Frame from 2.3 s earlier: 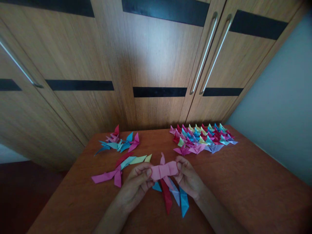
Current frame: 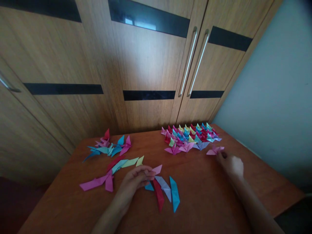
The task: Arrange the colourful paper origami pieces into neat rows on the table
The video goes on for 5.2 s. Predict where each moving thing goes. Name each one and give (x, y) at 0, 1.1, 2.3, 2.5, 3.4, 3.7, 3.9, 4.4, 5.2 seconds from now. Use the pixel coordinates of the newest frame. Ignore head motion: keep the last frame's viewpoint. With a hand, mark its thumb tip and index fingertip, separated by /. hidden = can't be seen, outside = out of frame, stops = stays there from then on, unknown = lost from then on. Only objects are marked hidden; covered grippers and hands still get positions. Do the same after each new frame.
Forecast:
light pink paper crane: (215, 151) (211, 144) stops
magenta folded paper strip: (92, 184) (92, 184) (92, 184) (92, 184) (92, 184) (94, 184) (107, 181) (111, 179) (111, 179)
magenta folded paper strip: (109, 181) (109, 181) (109, 181) (109, 181) (109, 181) (109, 181) (117, 182) (121, 174) (121, 174)
left hand: (150, 171)/(152, 170) (151, 171)/(153, 171) (152, 172)/(154, 172) (152, 173)/(154, 172) (115, 161)/(116, 156) (102, 179)/(100, 171) (112, 180)/(111, 169) (116, 165)/(116, 157) (128, 146)/(131, 146)
right hand: (219, 152)/(220, 153) (213, 146)/(214, 148) (214, 148)/(215, 148) (213, 148)/(214, 147) (168, 154)/(166, 156) (162, 162)/(160, 165) stops

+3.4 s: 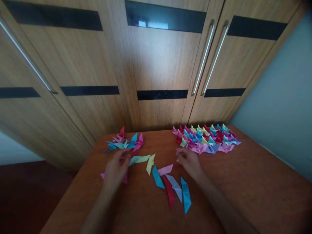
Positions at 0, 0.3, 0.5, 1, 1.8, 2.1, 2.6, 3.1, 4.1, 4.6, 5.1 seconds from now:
magenta paper crane: (139, 143) (139, 143) (139, 143) (139, 143) (143, 140) (161, 149) (167, 164) (164, 167) (166, 169) (168, 179) (167, 177)
magenta folded paper strip: (103, 175) (113, 174) (124, 173) (127, 171) stops
magenta folded paper strip: (125, 179) (125, 179) (132, 174) (137, 167) stops
left hand: (130, 155)/(130, 151) (118, 171)/(116, 163) (127, 173)/(126, 162) (130, 159)/(130, 152) (141, 142)/(143, 143) (155, 152)/(159, 151) (159, 165)/(161, 154) (159, 168)/(163, 170) (162, 167)/(162, 175) (160, 181)/(159, 187) (156, 180)/(157, 186)
right hand: (180, 154)/(177, 156) (173, 161)/(171, 164) (172, 161)/(170, 164) (172, 161)/(170, 165) (171, 161)/(170, 165) (172, 159)/(171, 164) (170, 162)/(170, 165) (167, 169)/(163, 169) (173, 165)/(173, 171) (177, 176)/(177, 182) (183, 173)/(182, 179)

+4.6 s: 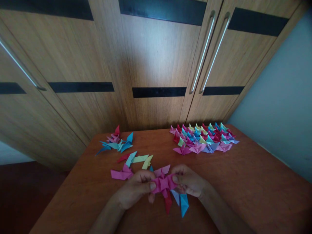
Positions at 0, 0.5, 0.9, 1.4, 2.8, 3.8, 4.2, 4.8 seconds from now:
magenta paper crane: (164, 183) (163, 181) (161, 179) (160, 172) (161, 171) (161, 171) (162, 169) (163, 169)
left hand: (156, 185)/(155, 191) (151, 185)/(152, 190) (148, 178)/(148, 187) (158, 171)/(158, 173) (156, 169)/(157, 170) (157, 168)/(158, 168) (156, 173)/(154, 164) (149, 172)/(148, 172)
right hand: (174, 179)/(174, 185) (180, 176)/(179, 182) (177, 174)/(180, 187) (166, 170)/(163, 174) (168, 168)/(165, 169) (166, 169)/(165, 168) (171, 170)/(171, 165) (179, 165)/(176, 163)

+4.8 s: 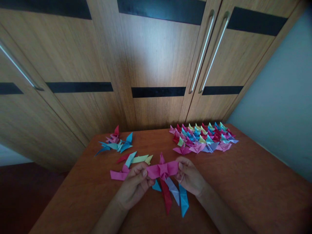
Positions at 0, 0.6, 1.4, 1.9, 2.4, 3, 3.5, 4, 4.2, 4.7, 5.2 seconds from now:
magenta paper crane: (163, 169) (160, 159) (165, 159) (207, 149) (240, 147) (236, 144) (236, 145) stops
lavender folded paper strip: (173, 190) (173, 190) (173, 190) (173, 190) (173, 190) (173, 190) (173, 190) (173, 190) (173, 190) (166, 194) (167, 194)
left hand: (148, 172)/(148, 173) (150, 164)/(150, 162) (159, 167)/(158, 173) (155, 165)/(158, 171) (155, 165)/(159, 171) (155, 165)/(159, 172) (155, 165)/(159, 171) (154, 164)/(158, 171) (150, 162)/(153, 166) (121, 151)/(120, 147) (120, 151)/(117, 143)
right hand: (179, 165)/(176, 163) (176, 154)/(176, 156) (170, 163)/(170, 166) (212, 157)/(212, 157) (244, 151)/(246, 151) (239, 148)/(240, 148) (239, 148)/(241, 148) (248, 145)/(246, 148) (205, 164)/(201, 163) (165, 165)/(163, 169) (166, 162)/(165, 167)

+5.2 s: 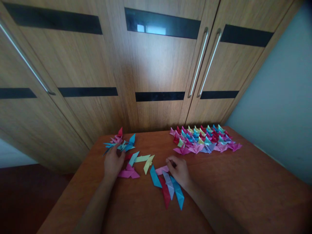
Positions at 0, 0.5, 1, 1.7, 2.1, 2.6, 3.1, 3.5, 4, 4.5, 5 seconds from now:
mint green paper crane: (121, 146) (136, 151) (154, 159) (158, 166) (157, 167) (156, 164) (156, 161) (155, 161) (157, 163) stops
left hand: (124, 150)/(122, 143) (130, 151)/(131, 146) (148, 161)/(149, 154) (153, 165)/(155, 171) (151, 168)/(151, 174) (145, 162)/(144, 173) (155, 164)/(154, 168) (153, 161)/(152, 165) (152, 162)/(153, 164) stops
right hand: (167, 160)/(167, 166) (167, 159)/(165, 164) (159, 163)/(159, 169) (164, 163)/(162, 167) (168, 161)/(168, 165) (170, 159)/(171, 166) (163, 160)/(162, 161) (163, 162)/(163, 166) (164, 162)/(161, 161) stops

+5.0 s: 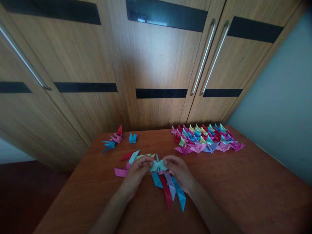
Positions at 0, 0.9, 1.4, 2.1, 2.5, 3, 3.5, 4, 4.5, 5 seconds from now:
mint green paper crane: (158, 166) (159, 164) (160, 163) (163, 172) (161, 165) (160, 160) (159, 157) (159, 166) (161, 167) (160, 168)
left hand: (154, 163)/(155, 163) (156, 168)/(157, 164) (155, 163)/(155, 162) (150, 171)/(149, 168) (149, 163)/(148, 162) (149, 161)/(145, 163) (147, 160)/(144, 160) (152, 163)/(152, 160) (158, 166)/(157, 170) (156, 167)/(156, 172)
right hand: (164, 162)/(162, 162) (163, 168)/(162, 167) (166, 162)/(165, 159) (178, 168)/(176, 166) (176, 161)/(178, 161) (174, 157)/(178, 159) (174, 155)/(175, 153) (172, 156)/(171, 154) (167, 162)/(166, 156) (168, 164)/(168, 161)

